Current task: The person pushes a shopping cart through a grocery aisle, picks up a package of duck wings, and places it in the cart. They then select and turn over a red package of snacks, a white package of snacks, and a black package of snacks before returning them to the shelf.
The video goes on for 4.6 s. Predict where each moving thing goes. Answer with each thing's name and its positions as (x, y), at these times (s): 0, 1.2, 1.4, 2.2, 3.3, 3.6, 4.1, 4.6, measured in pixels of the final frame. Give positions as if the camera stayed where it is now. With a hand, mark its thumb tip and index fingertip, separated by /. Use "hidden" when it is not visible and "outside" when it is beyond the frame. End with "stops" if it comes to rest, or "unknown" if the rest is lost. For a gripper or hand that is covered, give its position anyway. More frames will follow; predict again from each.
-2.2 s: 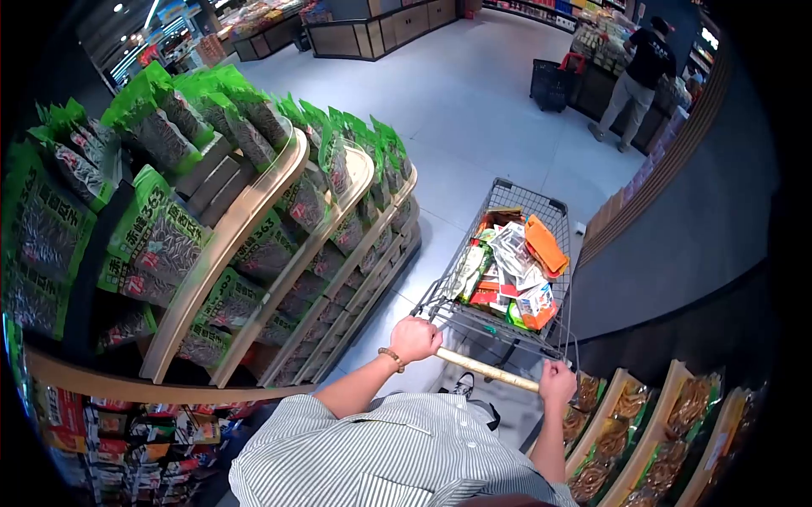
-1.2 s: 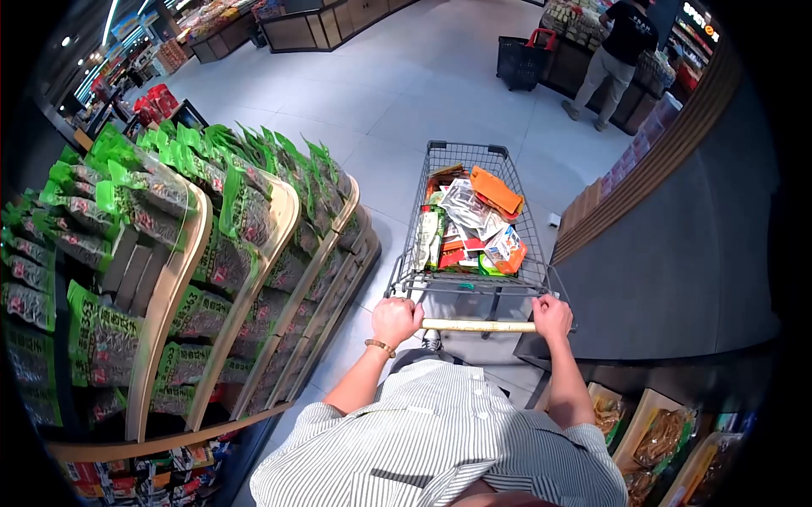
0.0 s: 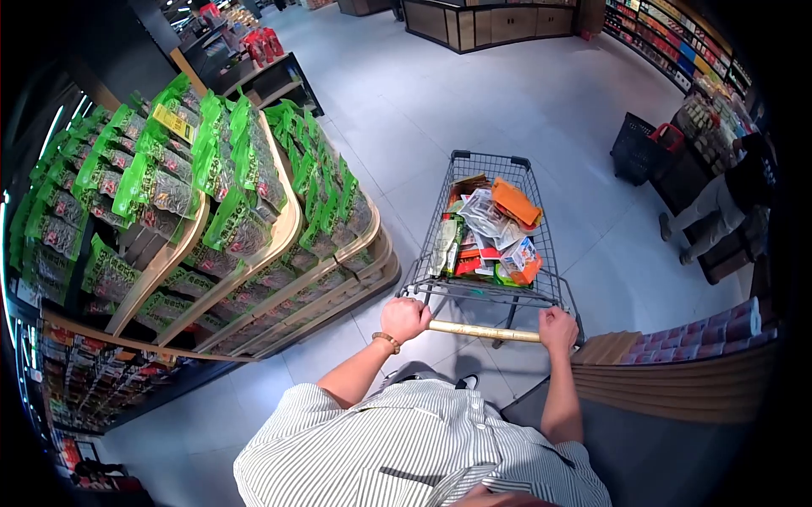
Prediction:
metal shopping cart: (488, 241) (472, 216) (483, 206) (548, 212) (581, 125) (597, 106) (645, 57) (654, 35)
left hand: (427, 310)/(417, 317) (462, 294)/(457, 303) (483, 289)/(480, 299) (588, 304)/(591, 312) (657, 177)/(661, 182) (663, 154)/(667, 159) (697, 106)/(701, 113) (706, 90)/(710, 97)
right hand: (542, 313)/(547, 317) (544, 253)/(550, 257) (551, 237)/(557, 241) (613, 226)/(618, 227) (603, 110)/(604, 109) (603, 91)/(603, 92) (627, 49)/(623, 52) (636, 37)/(632, 41)

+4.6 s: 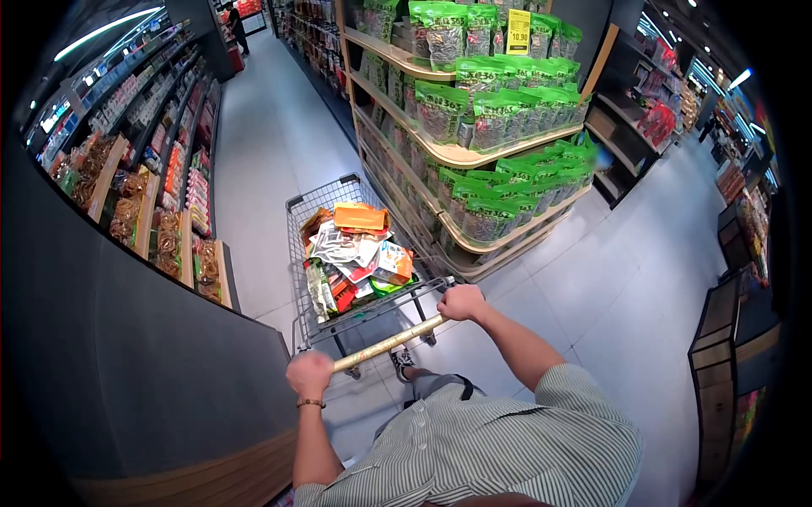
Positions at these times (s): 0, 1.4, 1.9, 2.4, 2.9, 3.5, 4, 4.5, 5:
metal shopping cart: (355, 264) (290, 163) (300, 152) (292, 133) (288, 121) (287, 112) (283, 102) (278, 93) (281, 92)
left hand: (320, 358)/(317, 367) (275, 206)/(273, 210) (277, 190)/(274, 194) (268, 172)/(265, 176) (264, 154)/(262, 157) (266, 138)/(264, 141) (261, 130)/(258, 133) (256, 121)/(254, 124) (271, 113)/(269, 117)
right hand: (443, 308)/(449, 311) (332, 182)/(336, 184) (338, 166)/(341, 167) (325, 144)/(329, 146) (318, 129)/(322, 131) (318, 120)/(321, 122) (309, 109)/(312, 110) (299, 97)/(302, 98) (303, 93)/(307, 94)

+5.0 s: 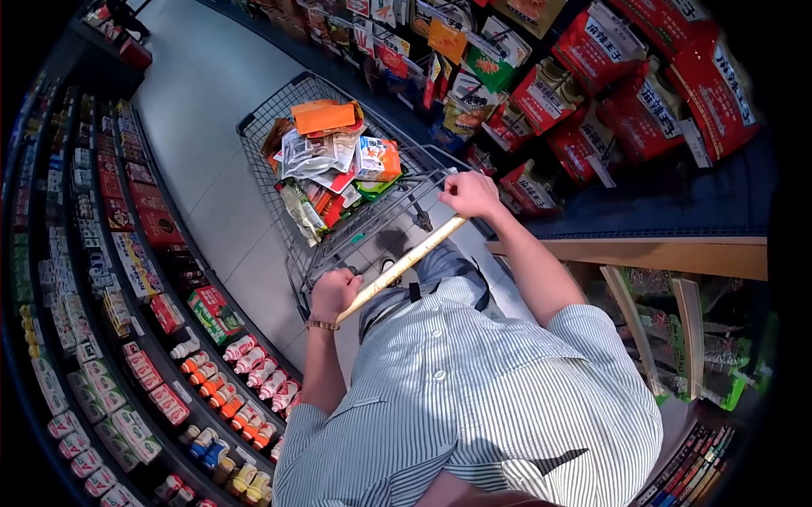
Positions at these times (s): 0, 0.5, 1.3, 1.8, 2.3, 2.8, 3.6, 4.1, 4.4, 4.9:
metal shopping cart: (336, 177) (335, 169) (332, 158) (331, 152) (332, 154) (336, 155) (338, 157) (336, 162) (333, 161) (335, 155)
white duck wing pouch: (302, 212) (302, 212) (302, 212) (302, 212) (302, 212) (302, 212) (302, 212) (302, 212) (299, 187) (307, 195)
left hand: (360, 281)/(352, 285) (375, 262)/(365, 268) (363, 251)/(348, 244) (365, 239)/(352, 237) (368, 239)/(355, 236) (369, 241)/(356, 238) (375, 246)/(361, 246) (346, 211)/(334, 216) (333, 195)/(319, 197) (327, 195)/(312, 203)
right hand: (444, 199)/(452, 198) (446, 184)/(458, 186) (443, 154)/(454, 156) (442, 146)/(452, 147) (442, 146)/(453, 147) (443, 148)/(454, 150) (447, 155)/(459, 156) stops

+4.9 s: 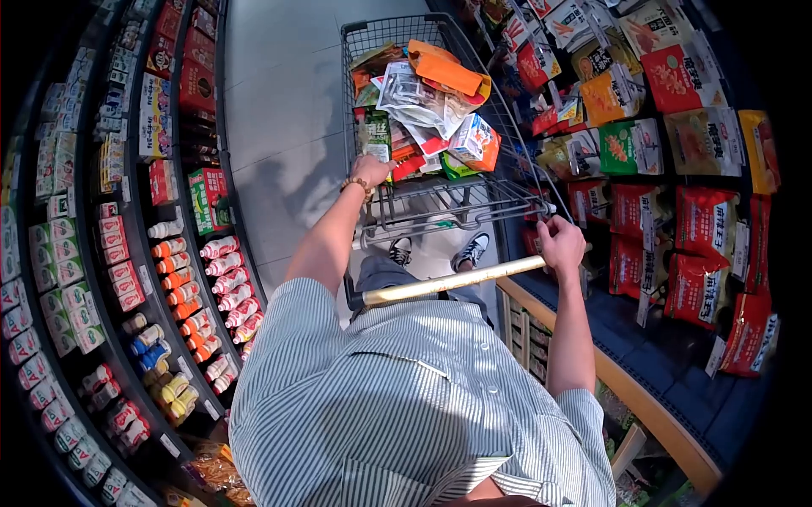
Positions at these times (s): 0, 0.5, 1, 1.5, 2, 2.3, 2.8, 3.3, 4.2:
metal shopping cart: (429, 129) (423, 125) (430, 116) (430, 116) (430, 116) (430, 116) (430, 116) (433, 121) (431, 107)
white duck wing pouch: (373, 150) (436, 153) (539, 217) (571, 253) (591, 250) (595, 240) (580, 237) (597, 207) (571, 175)
left hand: (394, 165)/(372, 159) (415, 161)/(418, 140) (489, 217)/(478, 205) (520, 226)/(522, 229) (542, 227)/(543, 230) (552, 250)/(554, 232) (533, 250)/(527, 241) (427, 258)/(415, 251) (426, 227)/(419, 231)
right hand: (542, 224)/(549, 231) (541, 220)/(548, 225) (520, 244)/(516, 225) (536, 278)/(538, 260) (560, 272)/(557, 255) (567, 260)/(562, 243) (558, 264)/(553, 240) (569, 227)/(567, 213) (553, 193)/(559, 179)

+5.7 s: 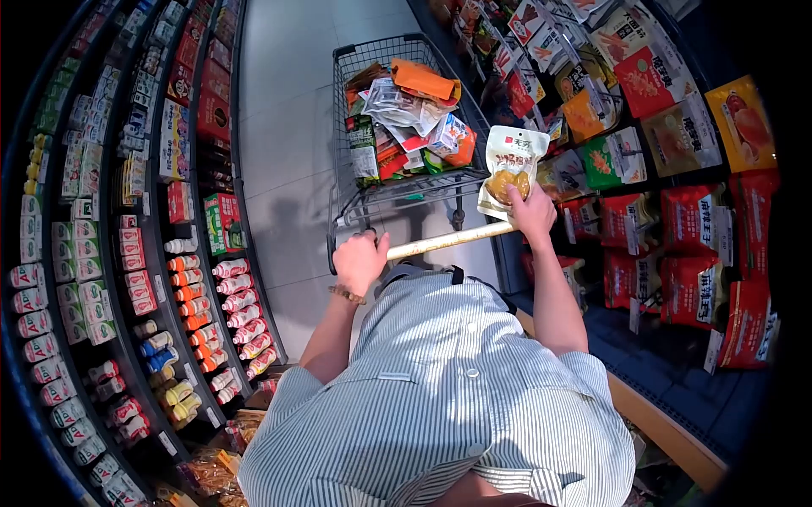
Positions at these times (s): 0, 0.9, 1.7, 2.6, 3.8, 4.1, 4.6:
metal shopping cart: (409, 137) (395, 117) (403, 65) (362, 15) (384, 18) (393, 22) (409, 39)
white duck wing pouch: (511, 174) (519, 169) (488, 124) (476, 72) (345, 86) stops
left hand: (388, 238)/(374, 247) (386, 228)/(373, 237) (371, 163)/(360, 172) (348, 89)/(339, 100) (371, 85)/(357, 101) (415, 90)/(396, 96) (422, 99)/(405, 95)
right hand: (510, 189)/(524, 185) (510, 173)/(523, 173) (490, 110)/(504, 112) (457, 45)/(467, 50) (417, 20)/(421, 21) (480, 34)/(482, 35) (567, 125)/(565, 124)

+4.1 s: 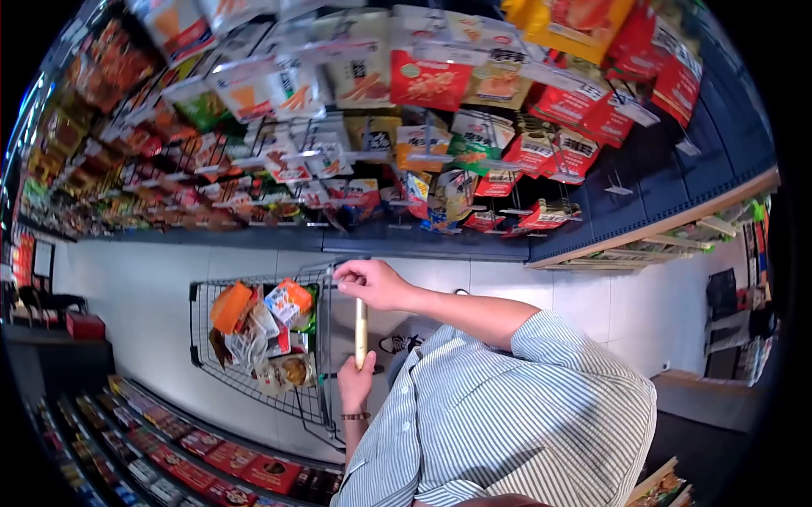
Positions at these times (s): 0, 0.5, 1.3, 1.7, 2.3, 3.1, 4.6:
metal shopping cart: (269, 340) (304, 326) (360, 324) (379, 330) (404, 323) (423, 306) (490, 298)
red spicy snack package: (561, 104) (561, 104) (561, 104) (561, 104) (561, 104) (561, 104) (584, 123)
left hand: (370, 356)/(365, 369) (377, 348)/(365, 360) (441, 334)/(430, 341) (467, 327)/(461, 335) (476, 323)/(465, 329) (495, 317)/(480, 324) (550, 254)/(530, 236)
right hand: (341, 289)/(338, 281) (472, 235)/(466, 231) (550, 225)/(544, 222) (585, 227)/(580, 221) (611, 157)/(607, 149) (601, 120)/(601, 108) (623, 135)/(616, 127)

